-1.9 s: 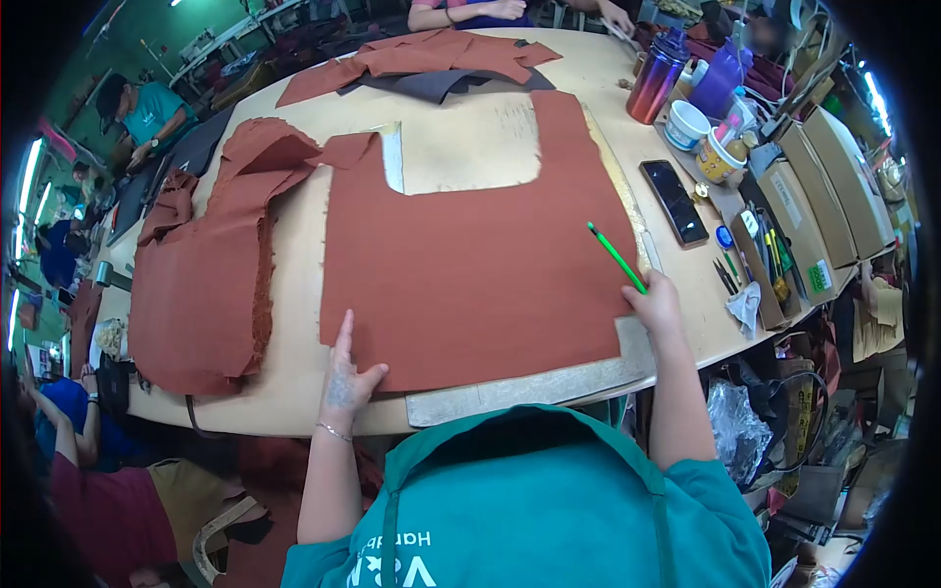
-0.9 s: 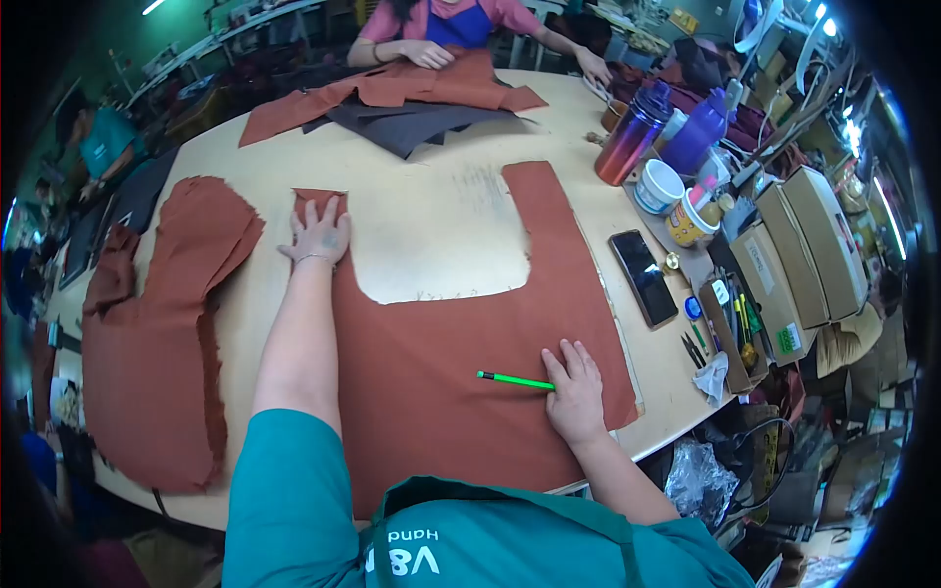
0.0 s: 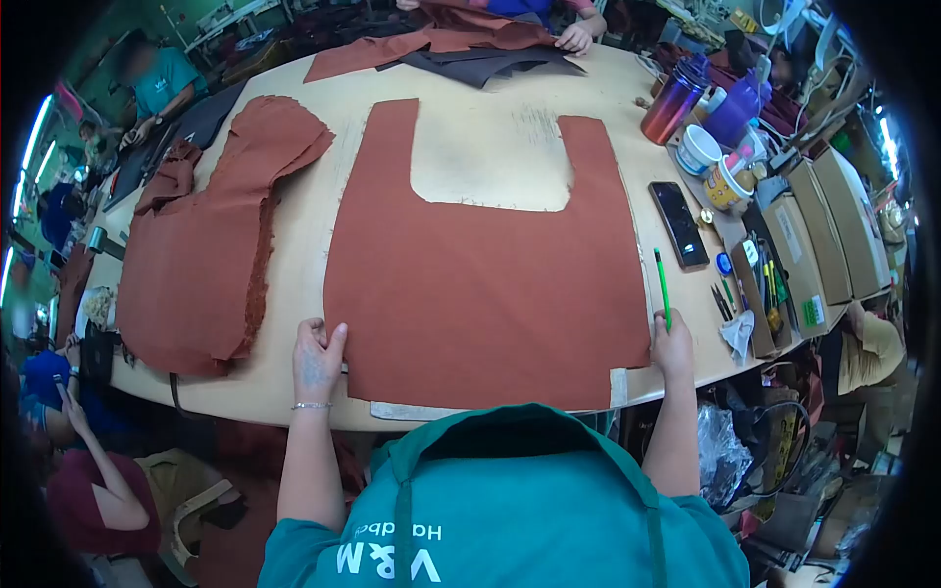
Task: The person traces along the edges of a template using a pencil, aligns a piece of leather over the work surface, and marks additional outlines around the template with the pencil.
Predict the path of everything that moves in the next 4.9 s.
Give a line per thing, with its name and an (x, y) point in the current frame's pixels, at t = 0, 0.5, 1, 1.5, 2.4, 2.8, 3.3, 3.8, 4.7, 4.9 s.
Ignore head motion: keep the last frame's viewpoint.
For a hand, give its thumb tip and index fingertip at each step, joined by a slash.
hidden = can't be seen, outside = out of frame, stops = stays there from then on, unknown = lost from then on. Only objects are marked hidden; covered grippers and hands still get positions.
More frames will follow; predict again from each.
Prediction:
green pencil: (663, 288) (682, 257) (671, 239) (772, 240) (838, 312) (849, 375) (859, 394) (865, 419) (858, 479) (855, 482)
rust-brown U-cut leather piece: (488, 297) (481, 298) (482, 299) (475, 294) (484, 296) (454, 279) (468, 284) (467, 281) (478, 299) (474, 301)
grey U-cut template with yellow tape: (419, 413) (423, 414) (654, 311) (668, 259) (720, 194) (742, 191) (751, 231) (771, 270) (769, 285) (766, 284)
left hand: (342, 327)/(320, 322) (334, 334)/(322, 342) (336, 334)/(315, 310) (325, 342)/(301, 306) (496, 238)/(489, 207) (562, 207)/(561, 180) (596, 312)/(597, 291) (595, 304)/(593, 298) (391, 245)/(356, 225) (341, 254)/(317, 234)
right hand: (659, 317)/(660, 316) (660, 279)/(652, 287) (648, 264)/(630, 265) (735, 248)/(716, 244) (808, 272)/(796, 273) (835, 324)/(831, 316) (838, 350)/(834, 340) (845, 386)/(843, 371) (853, 443)/(855, 427) (852, 445)/(854, 426)

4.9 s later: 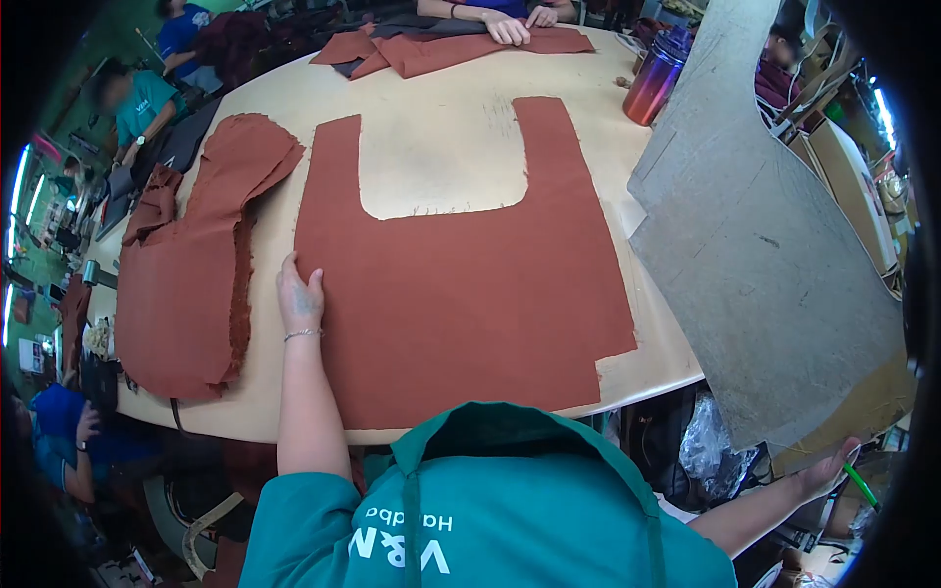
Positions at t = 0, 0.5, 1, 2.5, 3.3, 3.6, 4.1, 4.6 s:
green pencil: (860, 485) (856, 507) hidden hidden hidden hidden hidden (864, 480)
rust-brown U-cut leather piece: (459, 304) (463, 297) (457, 291) (457, 292) (457, 292) (474, 294) (447, 205) (447, 205)
grey U-cut template with yellow tape: (765, 272) (771, 281) hidden hidden (791, 287) (799, 306) (796, 257) (717, 298)
left hand: (317, 270)/(292, 252) (397, 305)/(378, 262) (505, 364)/(502, 318) (533, 419)/(548, 382) (530, 291)/(527, 246) (569, 197)/(568, 176) (577, 201)/(557, 163) (495, 172)/(539, 183)
right hand: (858, 445)/(861, 423) (854, 468)/(856, 443) unknown

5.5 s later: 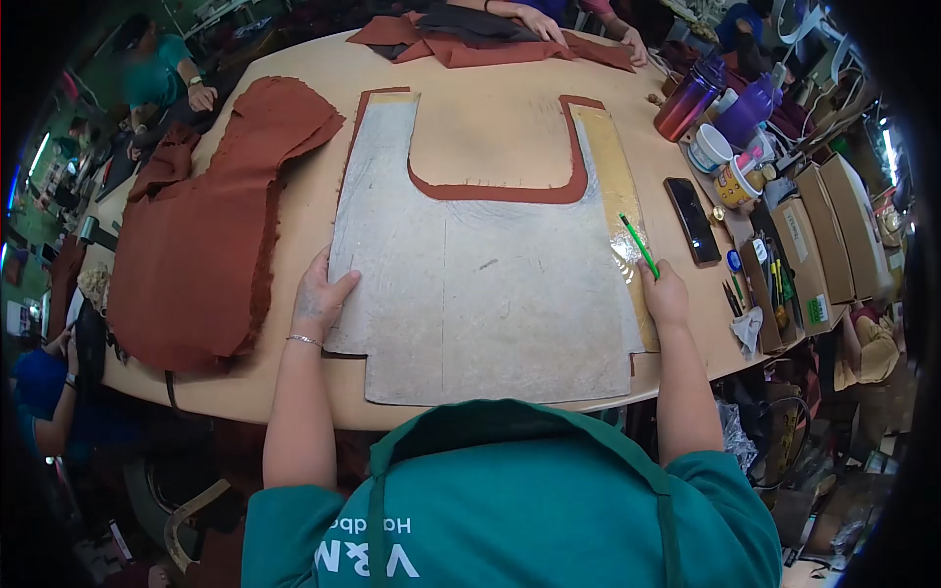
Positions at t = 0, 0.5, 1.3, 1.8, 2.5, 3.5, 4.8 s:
green pencil: (640, 245) (636, 244) (669, 236) (630, 235) (635, 235) (643, 243) (656, 243)
right hand: (640, 262)/(655, 278) (641, 262)/(650, 269) (661, 257)/(663, 264) (645, 258)/(654, 259) (644, 257)/(656, 259) (640, 273)/(654, 257) (644, 276)/(652, 270)

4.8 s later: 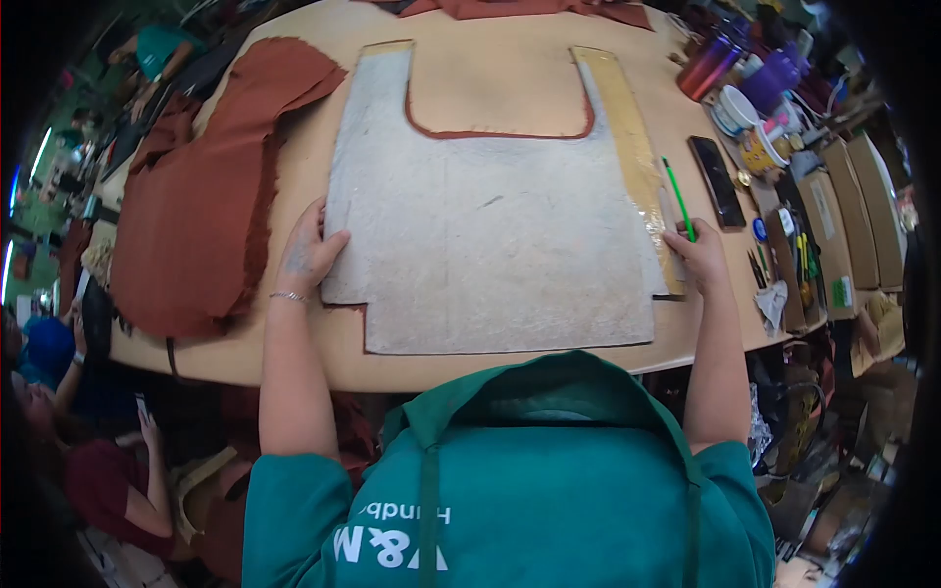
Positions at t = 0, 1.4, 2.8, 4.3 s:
left hand: (345, 234)/(333, 199) (343, 241)/(324, 202) (327, 312)/(326, 254) (327, 317)/(328, 254)

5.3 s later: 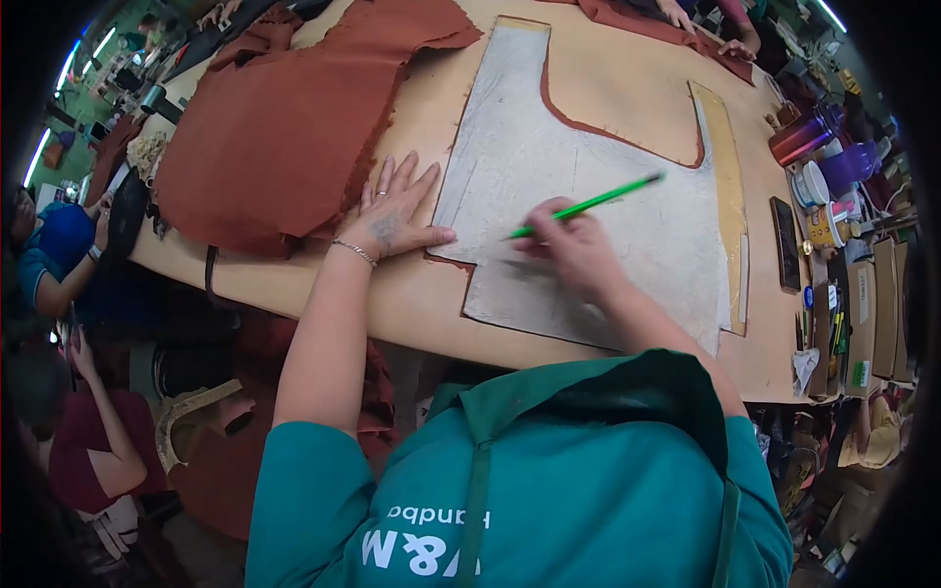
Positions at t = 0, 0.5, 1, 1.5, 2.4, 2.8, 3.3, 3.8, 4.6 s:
green pencil: (585, 204) (504, 245) (509, 235) (507, 237) (544, 208) (512, 226) (503, 220) (564, 201) (657, 203)
right hand: (534, 212)/(530, 224) (439, 254)/(448, 251) (444, 252)/(450, 249) (443, 250)/(452, 249) (490, 234)/(503, 239) (466, 262)/(482, 258) (460, 281)/(472, 272) (512, 225)/(525, 234) (611, 223)/(620, 232)

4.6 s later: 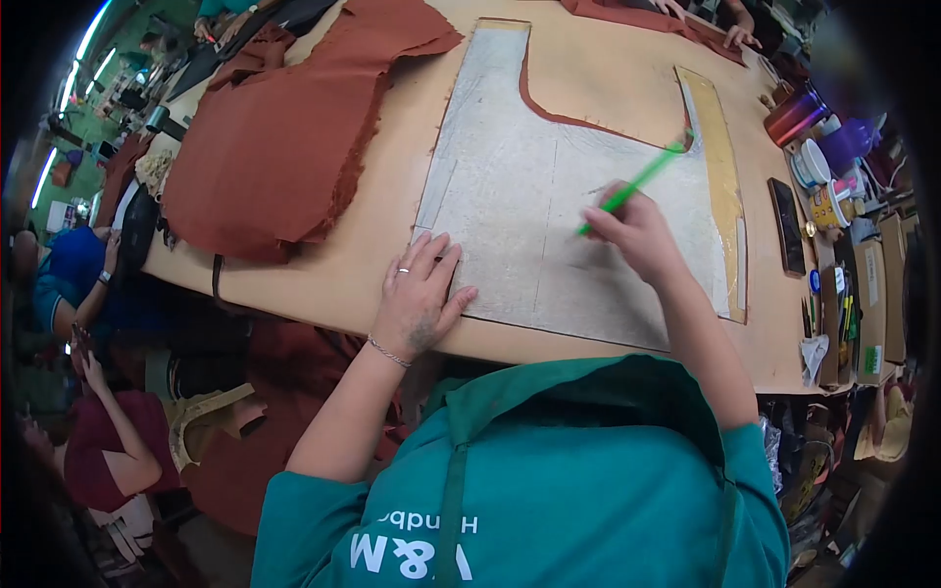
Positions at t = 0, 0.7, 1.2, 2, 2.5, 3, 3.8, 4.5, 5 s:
green pencil: (632, 187) (418, 148) (476, 41) (415, 154) (479, 31) (427, 136) (515, 26) (633, 115) (559, 1)
left hand: (467, 291)/(453, 251) (466, 294)/(447, 252) (467, 294)/(448, 252) (464, 288)/(447, 254) (465, 288)/(447, 251) (464, 290)/(446, 250) (464, 288)/(446, 251) (519, 64)/(499, 47) (514, 45)/(498, 27)
right hand: (585, 211)/(597, 220) (400, 199)/(420, 190) (449, 68)/(460, 66) (396, 201)/(416, 194) (449, 57)/(459, 58) (404, 184)/(425, 181) (475, 37)/(483, 43) (589, 114)/(595, 123) (522, 4)/(527, 12)

